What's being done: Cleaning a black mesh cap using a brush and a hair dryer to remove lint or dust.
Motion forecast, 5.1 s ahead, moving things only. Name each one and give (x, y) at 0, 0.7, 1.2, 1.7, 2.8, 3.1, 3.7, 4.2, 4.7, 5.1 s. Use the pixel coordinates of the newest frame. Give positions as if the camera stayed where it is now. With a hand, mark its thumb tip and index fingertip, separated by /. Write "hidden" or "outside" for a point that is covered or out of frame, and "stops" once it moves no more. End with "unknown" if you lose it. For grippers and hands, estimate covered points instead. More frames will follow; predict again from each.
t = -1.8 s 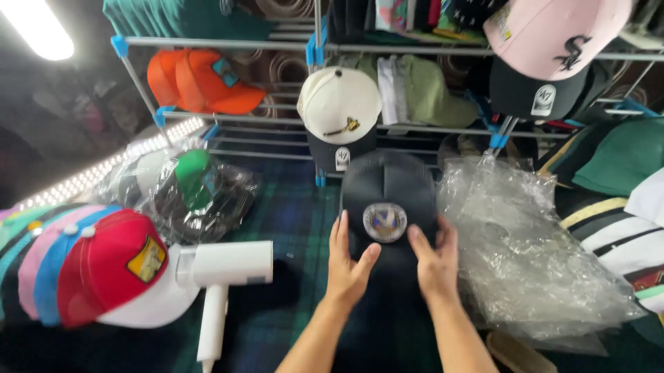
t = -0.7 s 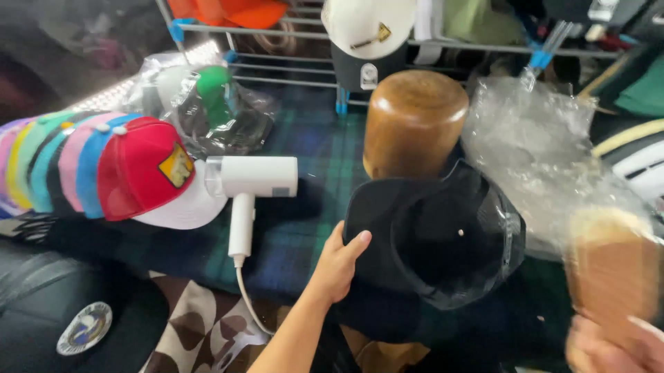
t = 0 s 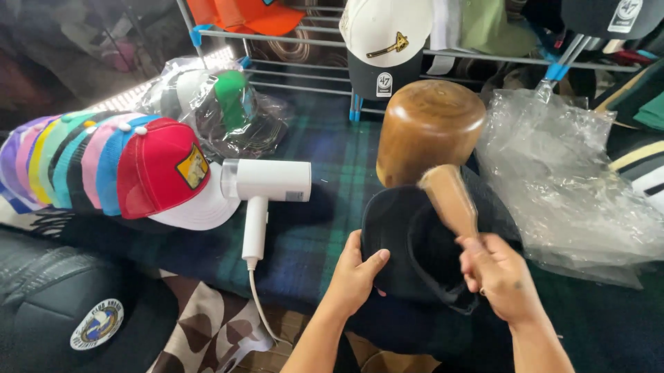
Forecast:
black mesh cap: (431, 243) (457, 236) (459, 247) (445, 247) (447, 249) (449, 249) (449, 249) (449, 253) (465, 239) (446, 251)
wooden brush: (456, 212) (418, 250) (426, 259) (469, 223) (475, 216) (470, 214) (465, 213) (465, 222) (413, 254) (457, 210)
left hand: (387, 250)/(380, 238) (391, 251)/(370, 230) (390, 251)/(383, 233) (395, 260)/(389, 236) (398, 264)/(389, 231) (398, 265)/(388, 228) (399, 262)/(391, 229) (397, 264)/(389, 230) (398, 266)/(394, 234) (401, 263)/(394, 233)
right hand: (470, 241)/(458, 245) (445, 284)/(436, 279) (452, 297)/(443, 292) (479, 254)/(466, 256) (482, 245)/(468, 250) (477, 245)/(465, 249) (475, 245)/(464, 250) (478, 253)/(465, 257) (440, 280)/(440, 288) (469, 242)/(458, 249)

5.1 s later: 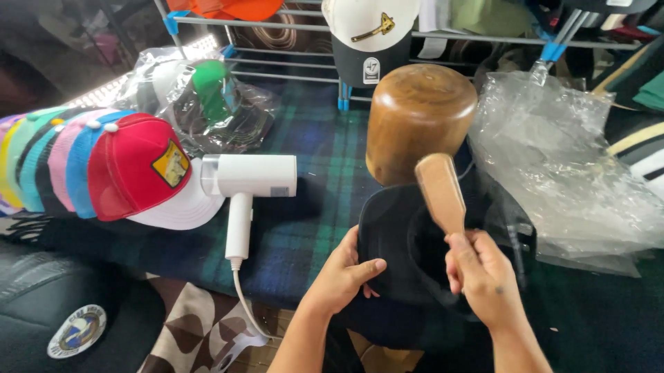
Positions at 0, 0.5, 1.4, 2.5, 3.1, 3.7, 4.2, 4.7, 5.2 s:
black mesh cap: (434, 247) (440, 243) (439, 245) (437, 239) (428, 239) (425, 249) (415, 249) stops
wooden brush: (445, 203) (436, 217) (470, 198) (413, 309) (445, 326) (426, 354) (473, 330) (504, 307) (421, 280)
left hand: (386, 260)/(380, 229) (383, 259)/(375, 227) (385, 259)/(378, 228) (367, 269)/(370, 256) (384, 290)/(374, 283) (384, 302)/(371, 293) (381, 303)/(369, 299) (384, 309)/(371, 297) (390, 321)/(367, 297)
right hand: (456, 238)/(446, 244) (452, 249)/(446, 260) (475, 230)/(462, 240) (452, 333)/(451, 345) (464, 366)/outside outside outside (516, 357)/(524, 324) (451, 330)/(437, 297)

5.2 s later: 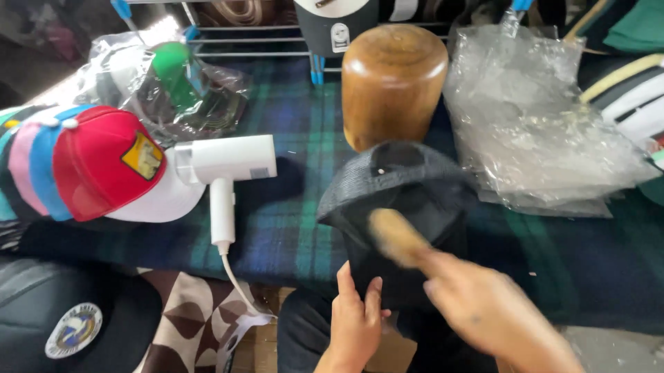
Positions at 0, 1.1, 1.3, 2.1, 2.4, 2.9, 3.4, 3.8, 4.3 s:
black mesh cap: (398, 216) (403, 219) (412, 220) (405, 235) (419, 232) (398, 214) (404, 217) (399, 234) (419, 228)
wooden brush: (405, 242) (396, 243) (421, 224) (455, 230) (460, 203) (386, 237) (387, 235) (432, 235) (400, 230)
left hand: (379, 284)/(356, 264) (376, 284)/(354, 256) (380, 284)/(358, 254) (375, 280)/(353, 246) (369, 277)/(351, 237) (366, 279)/(339, 247) (373, 281)/(347, 245) (366, 281)/(341, 246) (368, 260)/(362, 224)
right hand: (436, 285)/(422, 256) (429, 280)/(418, 255) (454, 268)/(443, 240) (484, 276)/(475, 240) (478, 225)/(482, 236) (420, 271)/(404, 244) (417, 276)/(398, 243) (468, 272)/(458, 257) (429, 274)/(413, 246)

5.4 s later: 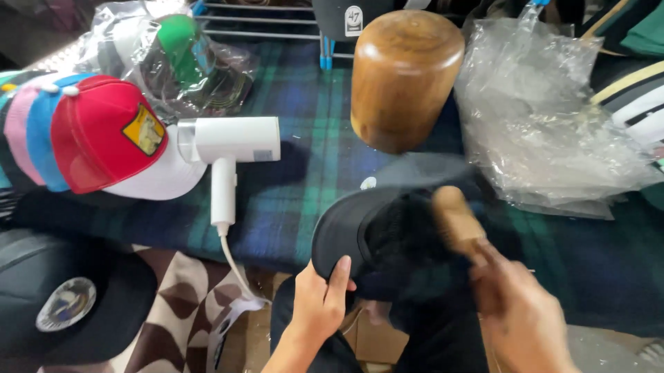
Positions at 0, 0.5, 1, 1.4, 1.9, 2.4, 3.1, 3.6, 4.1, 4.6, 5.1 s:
black mesh cap: (403, 226) (381, 212) (393, 217) (382, 218) (378, 214) (393, 226) (389, 206) (412, 189) (420, 200) (415, 205) (426, 184)
wooden brush: (463, 228) (445, 238) (395, 257) (433, 227) (392, 267) (449, 220) (393, 245) (410, 235) (408, 257) (426, 214) (413, 297)
left hand: (345, 261)/(347, 270) (334, 256)/(335, 256) (339, 255)/(338, 258) (331, 257)/(329, 256) (328, 253)/(324, 249) (334, 261)/(323, 264) (334, 253)/(328, 234) (375, 195)/(366, 169) (373, 189)/(377, 176) (378, 187)/(384, 174) (380, 182)/(385, 153)
right hand: (483, 283)/(481, 243) (473, 286)/(466, 250) (430, 301)/(415, 282) (469, 274)/(459, 256) (433, 315)/(417, 288) (475, 275)/(463, 227) (434, 290)/(409, 269) (448, 277)/(432, 244) (445, 294)/(420, 277) (455, 254)/(443, 226) (459, 340)/(444, 306)

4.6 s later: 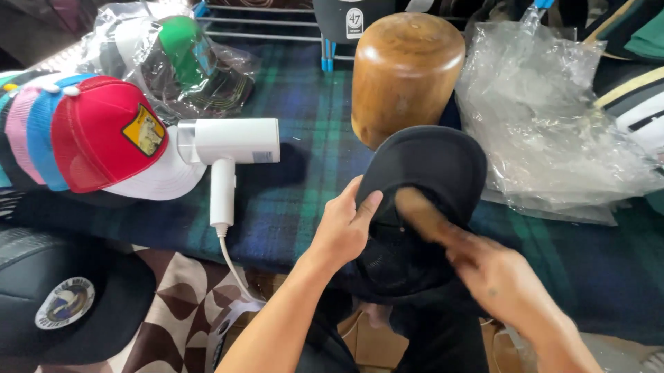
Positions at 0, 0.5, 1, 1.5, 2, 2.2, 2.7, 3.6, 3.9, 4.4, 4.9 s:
black mesh cap: (415, 209) (426, 188) (436, 196) (444, 201) (447, 205) (438, 210) (428, 196) (423, 197) (420, 194) (415, 195) (415, 193)
wooden brush: (426, 219) (412, 302) (424, 268) (404, 283) (461, 244) (418, 298) (411, 251) (419, 286) (433, 292) (427, 202) (400, 248)
left hand: (377, 191)/(384, 177) (379, 186)/(385, 157) (409, 168)/(413, 152) (408, 188)/(417, 162) (413, 198)/(426, 167) (412, 189)/(421, 162) (393, 167)/(397, 145) (391, 164)/(391, 143) (393, 155)/(397, 138) (394, 159)/(394, 143) (386, 157)/(389, 146)
right hand: (455, 259)/(444, 231) (459, 347)/(444, 311) (460, 300)/(444, 271) (444, 316)/(420, 297) (490, 289)/(487, 247) (464, 338)/(452, 311) (446, 283)/(433, 263) (464, 314)/(443, 285) (479, 321)/(454, 283) (452, 234)/(453, 221) (440, 273)/(429, 257)

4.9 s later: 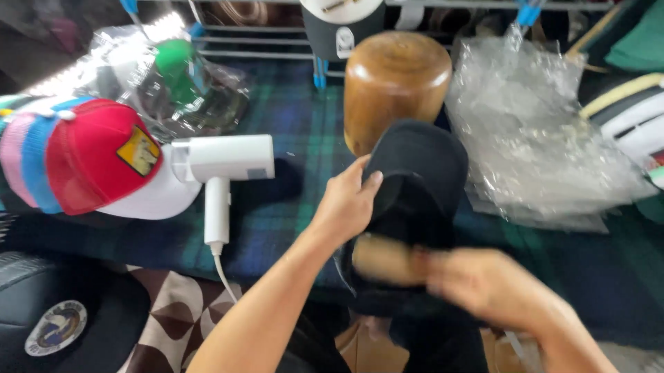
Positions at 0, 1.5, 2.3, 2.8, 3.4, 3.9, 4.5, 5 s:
black mesh cap: (407, 207) (428, 215) (410, 199) (402, 213) (409, 212) (403, 230) (407, 243) (394, 239)
wooden brush: (394, 262) (425, 282) (429, 272) (415, 281) (436, 251) (424, 231) (436, 221) (393, 254)
left hand: (377, 173)/(381, 161) (390, 197)/(400, 171) (364, 185)/(366, 166) (358, 190)/(365, 178) (369, 257)/(348, 234) (359, 267)/(357, 270) (361, 277)/(358, 266) (355, 278)/(351, 272)
right hand: (435, 287)/(423, 271) (482, 322)/(467, 320) (471, 307)/(460, 290) (449, 295)/(429, 277) (467, 296)/(463, 263) (455, 283)/(449, 253) (465, 266)/(460, 251) (423, 284)/(411, 262)

